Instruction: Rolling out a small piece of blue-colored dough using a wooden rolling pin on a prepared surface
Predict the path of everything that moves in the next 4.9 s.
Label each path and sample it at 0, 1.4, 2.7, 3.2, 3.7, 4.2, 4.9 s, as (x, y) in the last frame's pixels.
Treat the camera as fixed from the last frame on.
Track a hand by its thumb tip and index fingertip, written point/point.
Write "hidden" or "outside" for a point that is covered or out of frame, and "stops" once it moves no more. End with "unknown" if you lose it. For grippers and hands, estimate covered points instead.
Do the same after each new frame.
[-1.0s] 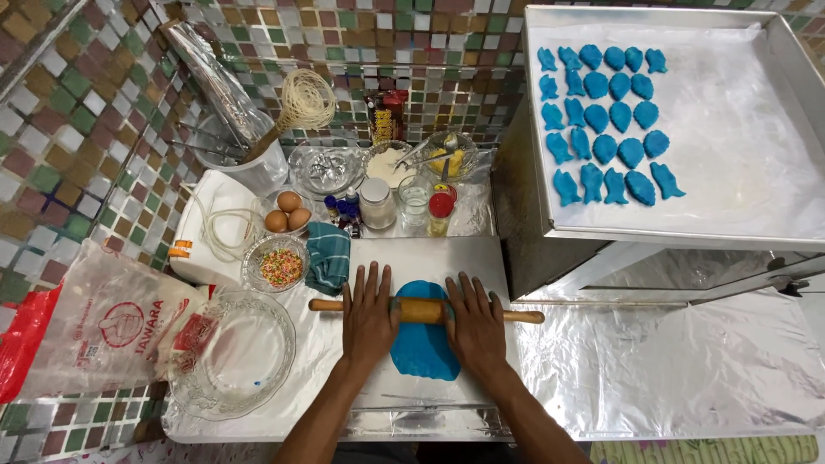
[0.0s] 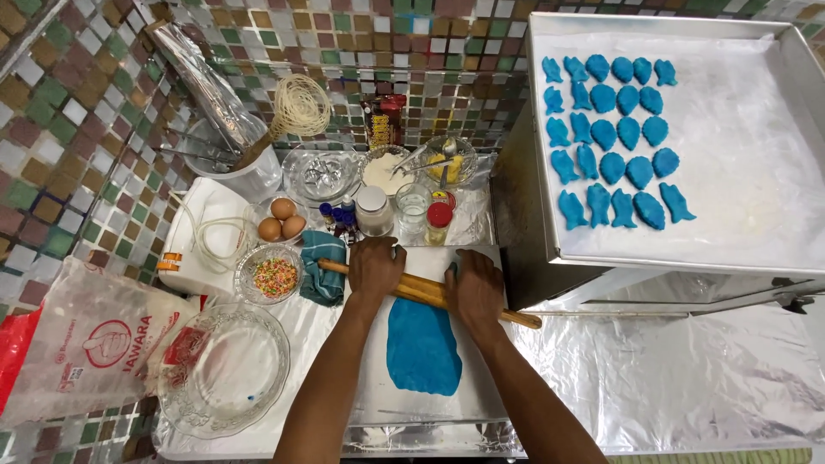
wooden rolling pin: (427, 293) (418, 335) (435, 293) (427, 316) (427, 320) (437, 293) (433, 311)
left hand: (398, 248)/(396, 242) (391, 343)/(383, 305) (410, 245)/(406, 249) (390, 293)/(392, 265) (393, 301)/(388, 270) (423, 249)/(416, 241) (402, 281)/(407, 255)
right hand: (451, 268)/(460, 255) (435, 370)/(452, 328) (461, 290)/(469, 286) (437, 348)/(449, 311) (435, 361)/(447, 320) (464, 304)/(465, 283) (442, 344)/(456, 307)

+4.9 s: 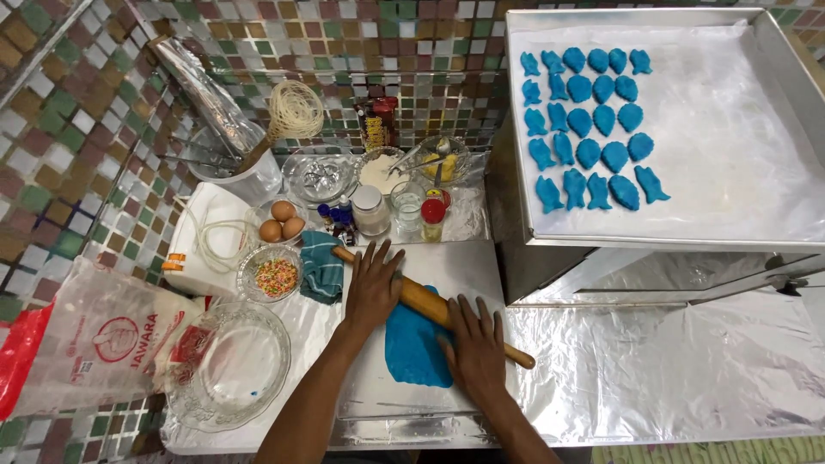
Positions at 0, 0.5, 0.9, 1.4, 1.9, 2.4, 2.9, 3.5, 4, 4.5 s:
wooden rolling pin: (429, 305) (425, 323) (434, 304) (429, 315) (418, 341) (409, 342) (425, 320) (494, 222) (479, 221) (478, 225)
left hand: (399, 277)/(403, 252) (384, 306)/(391, 282) (408, 268)/(407, 248) (395, 287)/(399, 266) (364, 344)/(368, 307) (365, 369)/(341, 337) (373, 364)/(348, 337) (374, 363)/(350, 336) stops
right hand: (438, 336)/(451, 300) (429, 372)/(443, 329) (454, 321)/(462, 291) (436, 356)/(455, 313) (440, 419)/(449, 375) (473, 398)/(479, 348) (478, 398)/(486, 357) (494, 291)/(503, 289) (485, 274)/(499, 262) (474, 296)/(505, 267)

